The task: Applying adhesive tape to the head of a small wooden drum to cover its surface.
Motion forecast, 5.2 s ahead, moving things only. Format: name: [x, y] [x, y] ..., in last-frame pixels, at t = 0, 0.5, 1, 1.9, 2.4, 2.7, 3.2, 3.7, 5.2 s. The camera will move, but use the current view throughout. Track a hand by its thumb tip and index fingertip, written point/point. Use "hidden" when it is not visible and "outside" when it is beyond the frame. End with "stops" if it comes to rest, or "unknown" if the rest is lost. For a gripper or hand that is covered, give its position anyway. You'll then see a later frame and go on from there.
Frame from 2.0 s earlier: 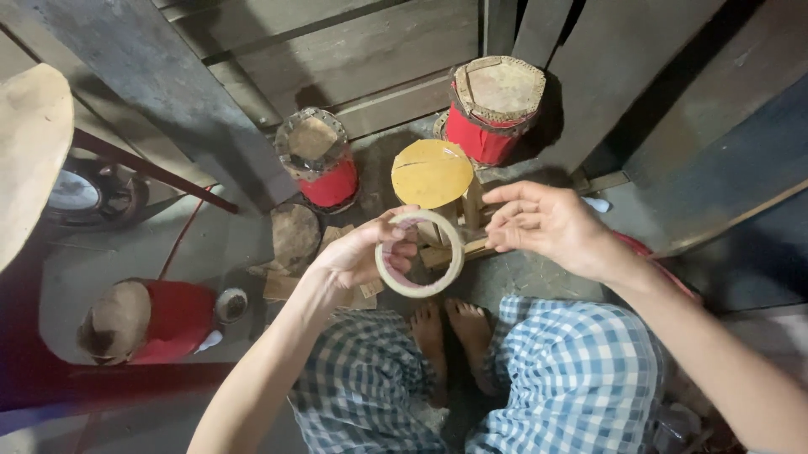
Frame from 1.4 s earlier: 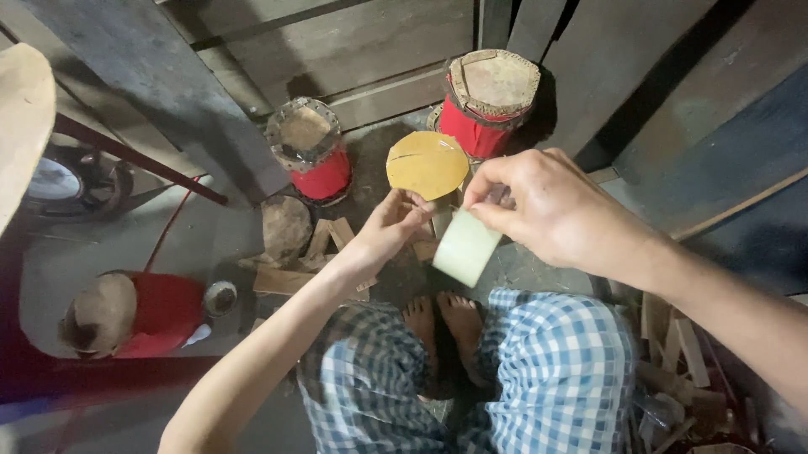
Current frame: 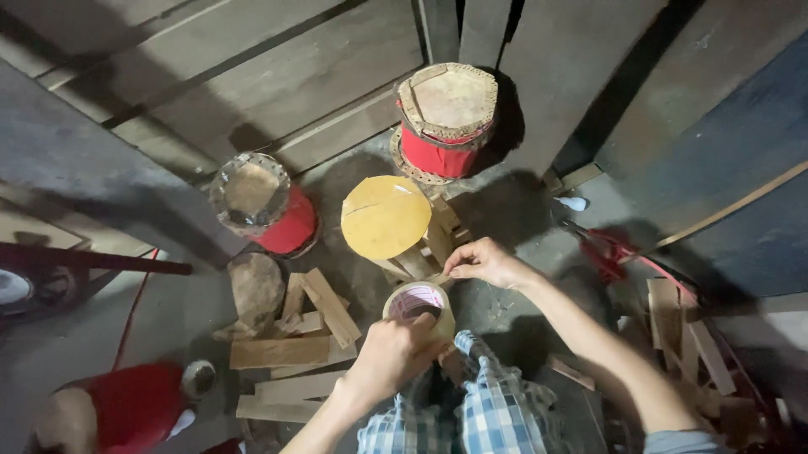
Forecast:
roll of clear adhesive tape: [419, 313] [413, 316] [413, 328] [378, 328] [351, 325] [378, 330] [390, 322] [430, 295] [429, 289]
left hand: [441, 342]/[423, 336] [451, 333]/[429, 334] [414, 374]/[417, 320] [398, 343]/[388, 336] [391, 322]/[357, 331] [400, 350]/[384, 342] [413, 346]/[402, 321] [461, 314]/[442, 304] [459, 301]/[441, 295]
right hand: [451, 274]/[446, 274] [457, 262]/[453, 264] [472, 275]/[464, 274] [469, 270]/[462, 267] [479, 268]/[472, 262] [486, 245]/[480, 243] [455, 226]/[451, 228] [451, 204]/[439, 199] [434, 204]/[429, 209]

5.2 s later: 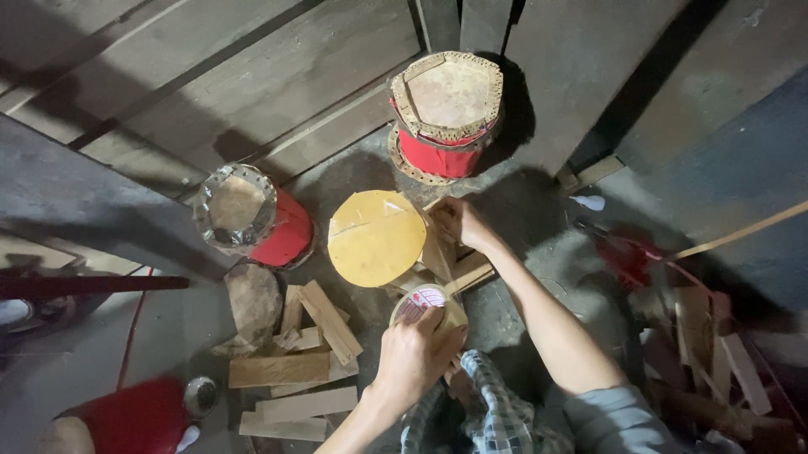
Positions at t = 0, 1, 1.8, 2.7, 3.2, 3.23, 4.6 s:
roll of clear adhesive tape: [428, 318] [422, 322] [422, 323] [420, 330] [412, 327] [412, 328] [376, 351]
left hand: [461, 332]/[441, 325] [453, 335]/[433, 324] [451, 336]/[431, 326] [438, 351]/[431, 317] [441, 349]/[429, 321] [440, 349]/[428, 320] [405, 363]/[384, 350]
right hand: [435, 212]/[431, 217] [459, 224]/[451, 213] [458, 220]/[458, 207] [343, 289]/[339, 203] [362, 288]/[331, 245] [362, 288]/[331, 245] [356, 291]/[332, 230]

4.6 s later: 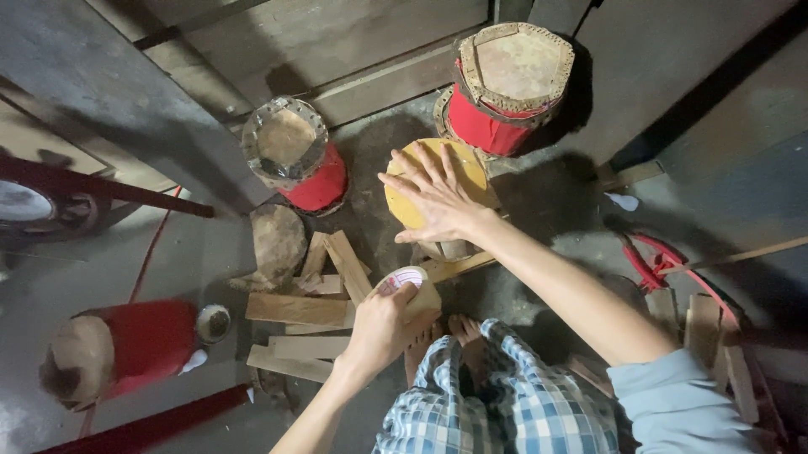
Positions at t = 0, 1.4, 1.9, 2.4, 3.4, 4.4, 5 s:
roll of clear adhesive tape: [409, 298] [320, 335] [305, 312] [323, 308] [397, 302] [387, 292] [395, 282]
left hand: [437, 313]/[416, 299] [292, 363]/[307, 336] [262, 313]/[279, 302] [285, 300]/[306, 292] [414, 330]/[403, 313] [408, 289]/[404, 301] [410, 276]/[409, 278]
right hand: [397, 239]/[382, 176] [410, 376]/[371, 311] [425, 332]/[401, 261] [445, 322]/[435, 259] [482, 259]/[484, 252] [495, 221]/[498, 222] [496, 219]/[502, 201]

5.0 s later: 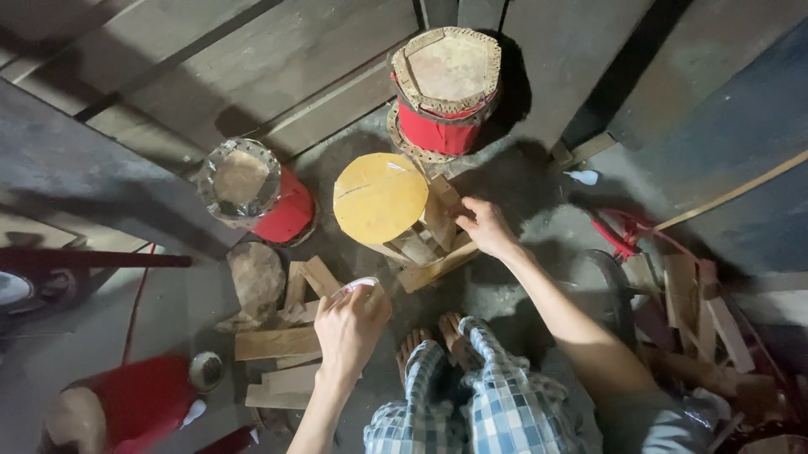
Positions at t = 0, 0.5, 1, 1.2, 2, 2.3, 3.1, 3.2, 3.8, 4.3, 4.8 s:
roll of clear adhesive tape: [360, 301] [362, 299] [363, 297] [363, 295] [359, 285] stops
left hand: [374, 293]/[373, 295] [371, 294]/[372, 292] [378, 293]/[370, 294] [382, 283]/[366, 289] [376, 264]/[349, 235] [377, 259]/[349, 235] [368, 266]/[350, 238] [368, 268]/[350, 237] [370, 264]/[355, 240] stops
right hand: [458, 219]/[462, 200] [451, 219]/[450, 216] [452, 218]/[450, 207] [452, 217]/[450, 206] [457, 215]/[460, 218] [453, 214]/[458, 215] [446, 219]/[449, 198] [448, 219]/[450, 192] [428, 241]/[432, 220] [428, 235]/[439, 215] [439, 231]/[440, 225]

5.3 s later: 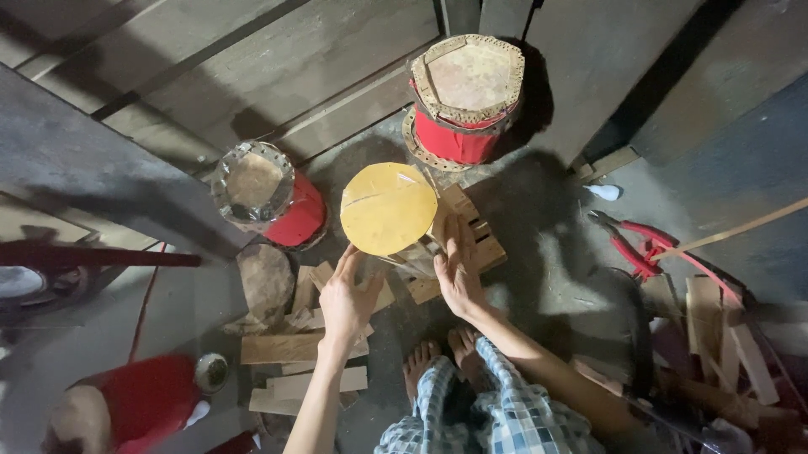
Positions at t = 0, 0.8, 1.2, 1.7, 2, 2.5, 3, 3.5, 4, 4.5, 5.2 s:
left hand: [380, 277]/[368, 251] [377, 276]/[368, 251] [376, 292]/[361, 261] [379, 292]/[373, 280] [382, 295]/[372, 285] [378, 305]/[364, 290] [382, 293]/[382, 284] [374, 290]/[377, 284] [375, 285]/[377, 283] [375, 278]/[373, 278] [382, 277]/[374, 278]
right hand: [438, 252]/[446, 216] [429, 274]/[455, 231] [418, 278]/[455, 220] [431, 268]/[458, 230] [431, 266]/[460, 234] [434, 266]/[458, 234] [443, 268]/[457, 233] [443, 259]/[459, 233] [441, 259]/[462, 231] [409, 258]/[436, 192] [359, 253]/[335, 211]

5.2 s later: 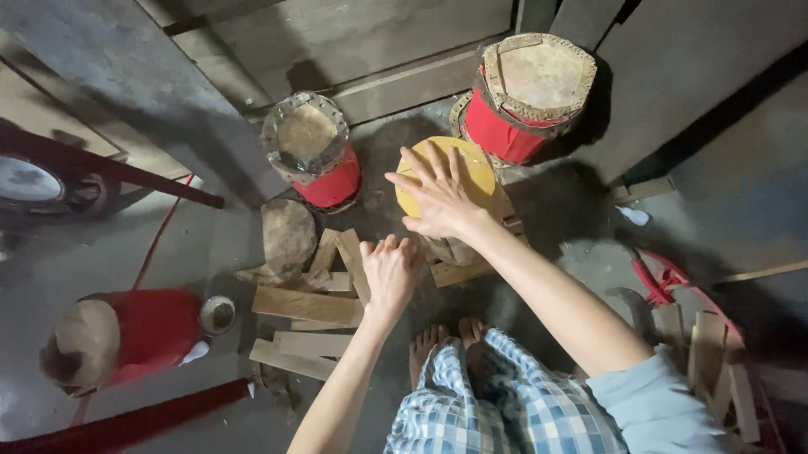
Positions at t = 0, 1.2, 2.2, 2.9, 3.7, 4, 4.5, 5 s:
roll of clear adhesive tape: [404, 261] [426, 275] [407, 257] [414, 267] [418, 272] stops
left hand: [420, 252]/[411, 252] [450, 308]/[443, 296] [434, 277]/[424, 262] [439, 263]/[425, 244] [433, 259]/[415, 215] [434, 252]/[415, 219] [427, 253]/[411, 221] [427, 259]/[410, 220]
right hand: [404, 224]/[388, 178] [416, 211]/[405, 164] [405, 213]/[402, 164] [400, 183]/[404, 156] [433, 156]/[429, 132] [532, 192]/[534, 188] [489, 230]/[496, 228] [494, 227]/[492, 228]

